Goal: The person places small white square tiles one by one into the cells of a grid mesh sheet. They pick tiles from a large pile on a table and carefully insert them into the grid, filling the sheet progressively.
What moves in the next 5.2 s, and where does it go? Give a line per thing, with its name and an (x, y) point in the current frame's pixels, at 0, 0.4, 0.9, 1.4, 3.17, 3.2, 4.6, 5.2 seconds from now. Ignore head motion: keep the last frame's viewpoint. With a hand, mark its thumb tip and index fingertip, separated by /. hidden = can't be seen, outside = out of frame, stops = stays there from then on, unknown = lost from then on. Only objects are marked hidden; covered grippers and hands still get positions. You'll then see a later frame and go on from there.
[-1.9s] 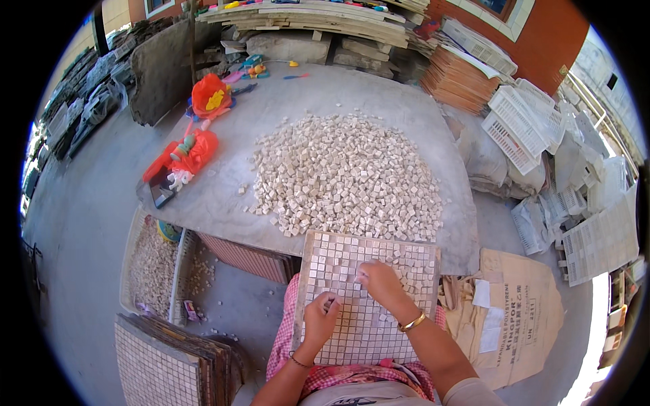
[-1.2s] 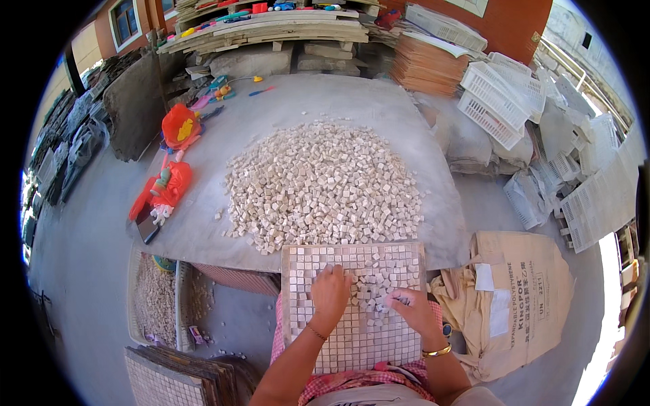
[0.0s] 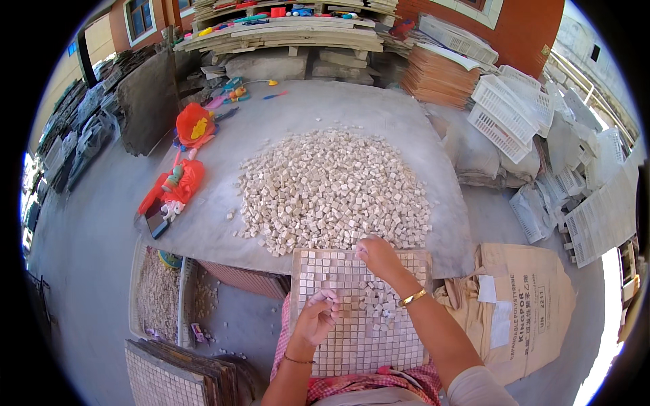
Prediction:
handful of small white tiles: (331, 308) (333, 311) (337, 316) (343, 312) hidden hidden (333, 342) (323, 342)
left hand: (329, 301)/(332, 298) (330, 303)/(335, 301) (337, 304)/(344, 304) (346, 299)/(353, 300) (351, 263)/(350, 254) (352, 263)/(350, 254) (330, 330)/(339, 331) (320, 319)/(332, 317)
right hand: (359, 254)/(361, 254) (359, 253)/(362, 254) (367, 263)/(370, 261) (362, 264)/(365, 260) (383, 262)/(385, 260) (385, 264)/(387, 261) (386, 272)/(385, 267) (317, 347)/(313, 337)

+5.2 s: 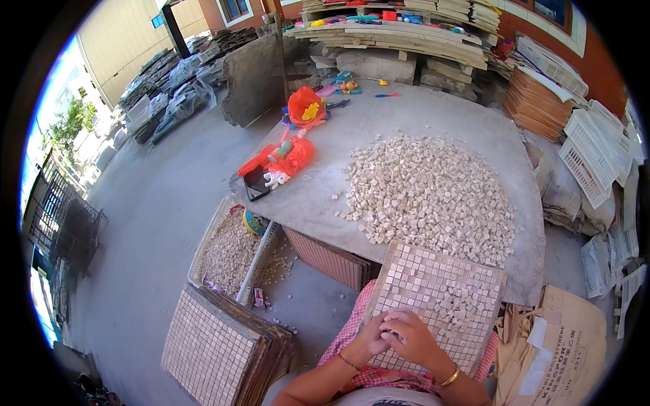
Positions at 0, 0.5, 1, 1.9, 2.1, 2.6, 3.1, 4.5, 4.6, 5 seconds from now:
left hand: (392, 312)/(404, 312) (227, 257)/(221, 254) (436, 330)/(450, 303) (419, 325)/(429, 315) (419, 320)/(424, 313) (419, 335)/(424, 331) (430, 334)/(435, 326) (416, 346)/(421, 342) (417, 346)/(423, 341) (419, 349)/(423, 348)
right hand: (385, 335)/(385, 325) (449, 347)/(451, 338) (451, 324)/(461, 305) (443, 343)/(447, 332) (439, 343)/(442, 331) (444, 346)/(448, 335) (457, 340)/(457, 333) (485, 322)/(487, 320) (483, 326)/(486, 322) (459, 343)/(460, 338)

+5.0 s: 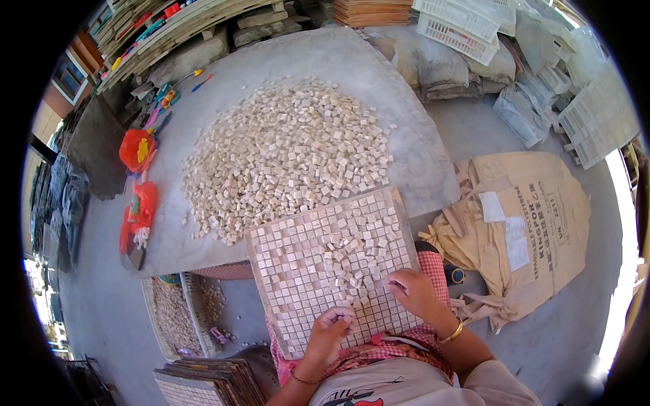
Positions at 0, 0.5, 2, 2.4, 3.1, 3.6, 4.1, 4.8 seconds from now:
handful of small white tiles: (342, 322) (330, 316) hidden (320, 314) (313, 301) (308, 292) hidden hidden
left hand: (347, 318)/(352, 314) (342, 312)/(344, 311) (365, 308)/(361, 299) (329, 311)/(324, 303) (320, 290)/(316, 282) (313, 289)/(311, 285) (335, 298)/(330, 287) (345, 302)/(342, 291)
right hand: (387, 290)/(385, 284) (373, 298)/(369, 289) (381, 284)/(384, 279) (374, 302)/(372, 295) (366, 308)/(366, 300) (343, 290)/(339, 281) (361, 295)/(358, 284) (362, 300)/(362, 291)

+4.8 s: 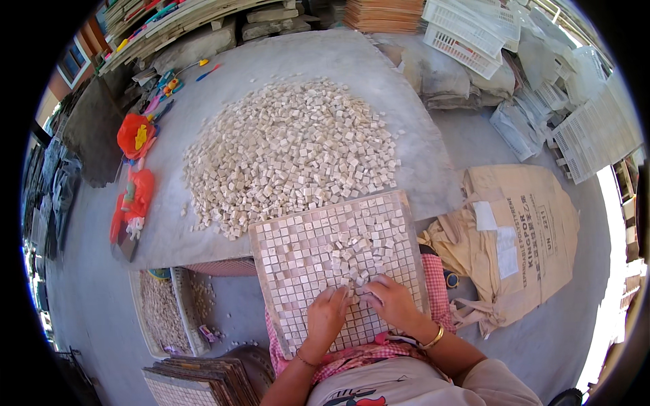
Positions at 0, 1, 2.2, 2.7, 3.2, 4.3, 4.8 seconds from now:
handful of small white tiles: hidden hidden (320, 299) (327, 288) (331, 268) (305, 277) hidden
left hand: (348, 301)/(345, 291) (343, 296)/(344, 289) (333, 296)/(333, 293) (337, 290)/(336, 284) (340, 270)/(332, 266) (313, 273)/(313, 273) (345, 271)/(344, 264)
right hand: (366, 300)/(366, 291) (373, 285)/(370, 280) (359, 294)/(359, 283) (366, 278)/(364, 269) (364, 273)/(357, 262) (348, 261)/(346, 253) (361, 252)/(361, 251)

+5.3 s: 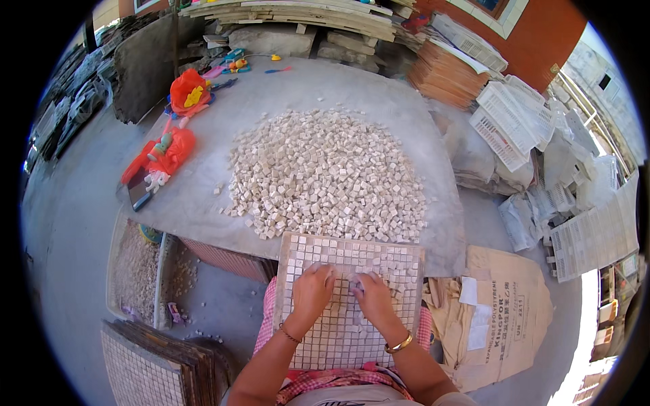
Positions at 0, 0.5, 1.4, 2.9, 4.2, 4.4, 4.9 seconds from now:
handful of small white tiles: hidden hidden (310, 294) (348, 325) (329, 332) (330, 333) (330, 343)
left hand: (332, 277)/(330, 271) (330, 270)/(326, 265) (302, 284)/(315, 279) (323, 302)/(359, 303) (320, 319)/(338, 316) (322, 320)/(339, 318) (331, 329)/(342, 329)
right hand: (354, 289)/(355, 281) (368, 288)/(367, 288) (355, 297)/(352, 290) (346, 329)/(348, 317) (337, 264)/(342, 265) (337, 264)/(342, 264) (353, 281)/(355, 272)

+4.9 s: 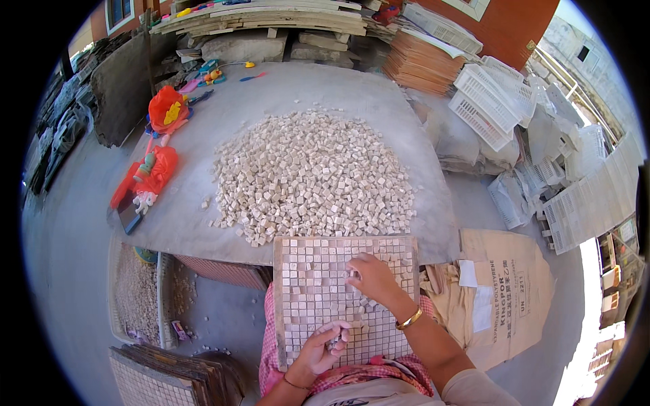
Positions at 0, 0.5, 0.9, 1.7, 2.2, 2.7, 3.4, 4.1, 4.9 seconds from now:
handful of small white tiles: (335, 341) (336, 342) (275, 324) hidden hidden hidden hidden hidden hidden
left hand: (334, 327)/(345, 326) (335, 327)/(346, 326) (261, 310)/(270, 307) (279, 323)/(282, 280) (509, 382)/(546, 350) (529, 382)/(545, 345) (539, 372)/(557, 352) (519, 390)/(550, 369) (363, 279)/(360, 274)
right hand: (350, 278)/(351, 268) (352, 270)/(348, 268) (344, 308)/(343, 299) (400, 299)/(360, 303) (407, 307)/(377, 305) (406, 313)/(376, 305) (411, 316)/(380, 308) (410, 318)/(381, 310) (399, 323)/(380, 314)

